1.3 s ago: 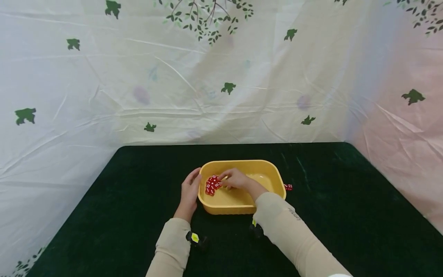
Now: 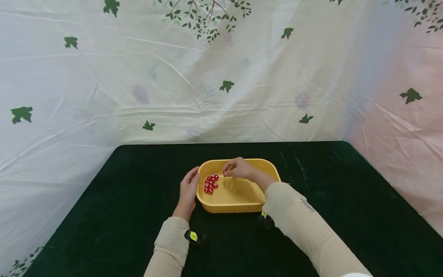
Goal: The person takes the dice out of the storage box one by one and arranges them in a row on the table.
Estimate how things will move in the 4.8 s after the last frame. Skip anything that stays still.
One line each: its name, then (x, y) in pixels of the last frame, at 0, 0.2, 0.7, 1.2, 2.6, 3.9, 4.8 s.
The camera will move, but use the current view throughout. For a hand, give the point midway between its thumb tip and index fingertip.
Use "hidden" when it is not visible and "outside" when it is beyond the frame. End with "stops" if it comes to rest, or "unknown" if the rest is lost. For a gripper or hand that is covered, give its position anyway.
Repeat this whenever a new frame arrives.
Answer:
red die with white dots: (224, 173) (228, 168) (247, 155) (270, 151) (292, 184) (291, 189) (291, 190)
right hand: (225, 174) (228, 169) (247, 155) (269, 150) (294, 181) (293, 183) (292, 157)

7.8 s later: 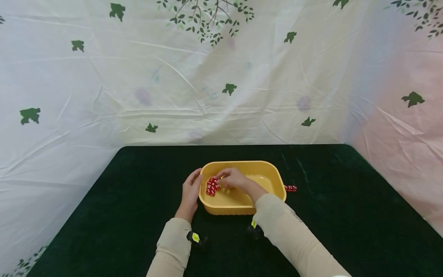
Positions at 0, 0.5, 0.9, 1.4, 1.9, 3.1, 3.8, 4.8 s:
red die with white dots: (218, 188) (218, 188) (218, 187) (218, 188) (218, 187) (231, 171) (249, 163) (290, 163)
right hand: (217, 181) (218, 185) (219, 186) (218, 187) (218, 187) (231, 172) (249, 163) (290, 161)

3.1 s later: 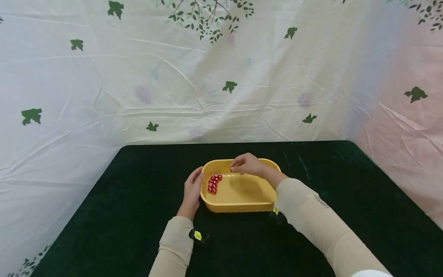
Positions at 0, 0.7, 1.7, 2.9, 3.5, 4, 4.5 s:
red die with white dots: (232, 169) (250, 161) (291, 160) (301, 182) stops
right hand: (232, 170) (249, 161) (291, 159) (301, 179) (300, 182) (300, 181) (301, 168)

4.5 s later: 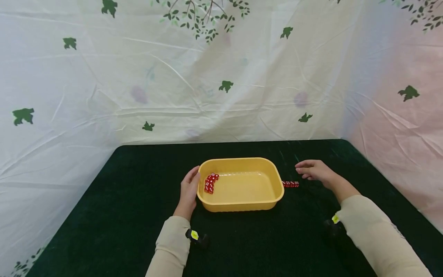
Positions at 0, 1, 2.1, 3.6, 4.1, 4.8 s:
right hand: (297, 167) (266, 149) (224, 163) (210, 189) (211, 190) (212, 194)

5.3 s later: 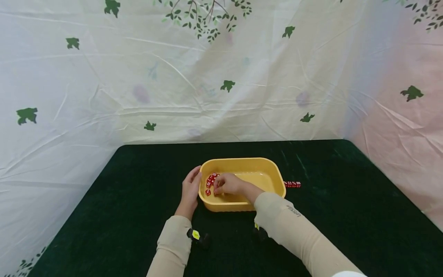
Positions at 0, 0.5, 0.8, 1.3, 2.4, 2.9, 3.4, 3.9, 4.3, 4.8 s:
red die with white dots: (215, 190) (216, 188) (216, 187) (217, 185) (251, 151) (278, 153) (295, 166) (302, 179) (302, 183) (301, 184)
right hand: (214, 192) (214, 194) (215, 194) (216, 184) (251, 151) (278, 152) (296, 164) (303, 176) (302, 180) (301, 181)

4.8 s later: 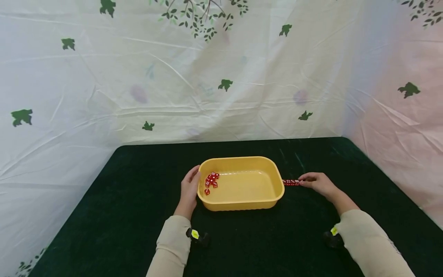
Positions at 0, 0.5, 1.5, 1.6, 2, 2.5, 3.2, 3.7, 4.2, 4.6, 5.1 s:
right hand: (300, 180) (300, 178) (286, 146) (280, 144) (264, 141) (242, 147) (222, 161) (215, 169) (215, 177) (215, 181) (215, 184)

